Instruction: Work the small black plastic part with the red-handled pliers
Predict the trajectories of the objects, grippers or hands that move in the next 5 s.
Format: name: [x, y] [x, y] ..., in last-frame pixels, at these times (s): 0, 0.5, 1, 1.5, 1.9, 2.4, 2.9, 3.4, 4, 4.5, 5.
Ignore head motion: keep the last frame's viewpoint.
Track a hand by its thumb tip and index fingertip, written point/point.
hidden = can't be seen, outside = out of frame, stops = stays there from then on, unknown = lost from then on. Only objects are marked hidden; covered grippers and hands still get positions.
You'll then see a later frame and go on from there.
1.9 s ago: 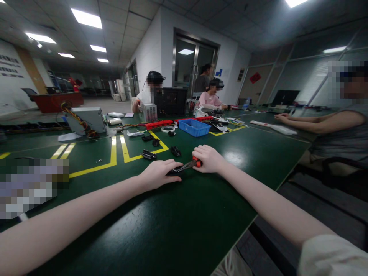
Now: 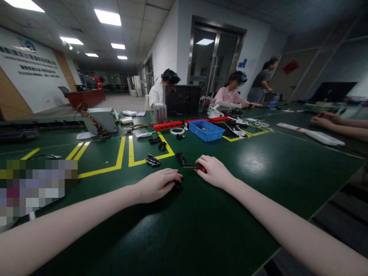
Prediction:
red-handled pliers: [198, 167] [196, 166] [184, 180] [186, 175] [186, 174] [188, 169] [186, 170] [183, 177] stops
small black plastic part: [178, 184] [172, 187] [161, 194] [160, 194] [157, 190] [159, 191] [156, 189] [156, 190] [155, 191] [156, 190] [157, 192]
left hand: [173, 184]/[182, 185] [182, 193]/[183, 187] [169, 198]/[170, 192] [166, 198]/[168, 191] [164, 194]/[165, 186] [164, 196]/[165, 184] [164, 196]/[165, 183] [164, 196]/[165, 183] [166, 193]/[168, 186] stops
right hand: [197, 170]/[197, 167] [196, 167]/[195, 166] [183, 186]/[180, 179] [192, 179]/[184, 160] [191, 177]/[187, 161] [194, 168]/[188, 155] [192, 171]/[188, 157] [189, 179]/[184, 166] [189, 181]/[186, 168] stops

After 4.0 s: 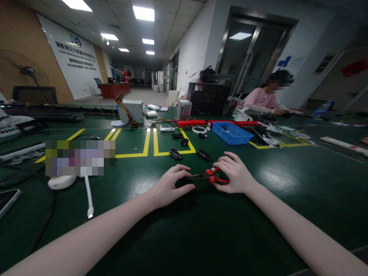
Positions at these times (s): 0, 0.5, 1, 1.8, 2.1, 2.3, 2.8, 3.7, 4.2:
left hand: [193, 187]/[195, 181] [194, 187]/[195, 181] [195, 189]/[197, 183] [195, 186]/[195, 184] [195, 188]/[196, 186] [195, 190]/[196, 185] [193, 191]/[196, 184] [194, 187]/[202, 176] [192, 186]/[196, 178]
right hand: [214, 181]/[212, 168] [214, 182]/[213, 170] [214, 184]/[214, 170] [216, 184]/[216, 171] [216, 183]/[215, 169] [216, 183]/[215, 169] [217, 186]/[216, 173] [216, 186]/[216, 173] [215, 189]/[217, 179]

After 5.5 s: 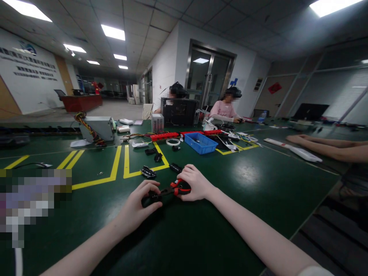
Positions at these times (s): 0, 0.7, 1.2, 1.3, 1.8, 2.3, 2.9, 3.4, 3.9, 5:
red-handled pliers: [175, 189] [173, 190] [175, 190] [175, 190] [178, 190] [178, 194] stops
left hand: [160, 201]/[160, 196] [160, 203]/[159, 197] [159, 206]/[159, 198] [160, 207]/[160, 193] [163, 213]/[163, 191] [163, 210]/[161, 186] [163, 211]/[163, 186] stops
right hand: [179, 196]/[178, 181] [179, 197]/[178, 181] [180, 197]/[178, 181] [181, 197]/[179, 181] [184, 195]/[180, 178] [183, 196]/[180, 182] [184, 197]/[183, 184] [185, 198]/[183, 186] [185, 199]/[185, 188] [185, 199]/[185, 188]

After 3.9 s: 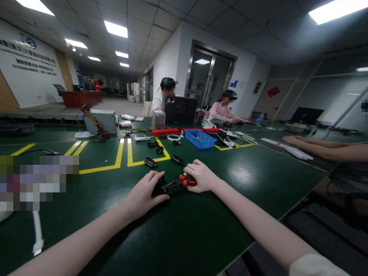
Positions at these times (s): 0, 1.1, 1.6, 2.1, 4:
left hand: [167, 195]/[167, 172] [167, 195]/[168, 173] [167, 194]/[167, 175] [167, 196]/[167, 177] outside
right hand: [186, 185]/[186, 176] [186, 185]/[186, 176] [187, 185]/[187, 176] [186, 185]/[185, 174] [188, 177]/[184, 166]

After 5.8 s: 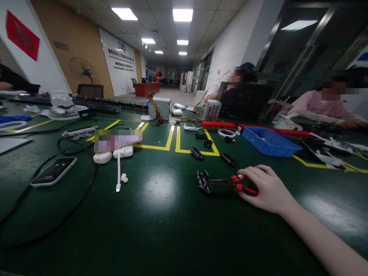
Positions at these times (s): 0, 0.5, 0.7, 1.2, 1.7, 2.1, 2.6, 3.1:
red-handled pliers: [236, 184] [236, 185] [237, 184] [237, 184] [233, 188] [234, 189] [235, 190] [235, 194]
right hand: [240, 188]/[238, 175] [242, 189]/[239, 176] [242, 187]/[240, 175] [242, 188]/[240, 175] [240, 192]/[238, 178] [240, 193]/[240, 181] [241, 196]/[241, 183] [237, 205]/[245, 193]

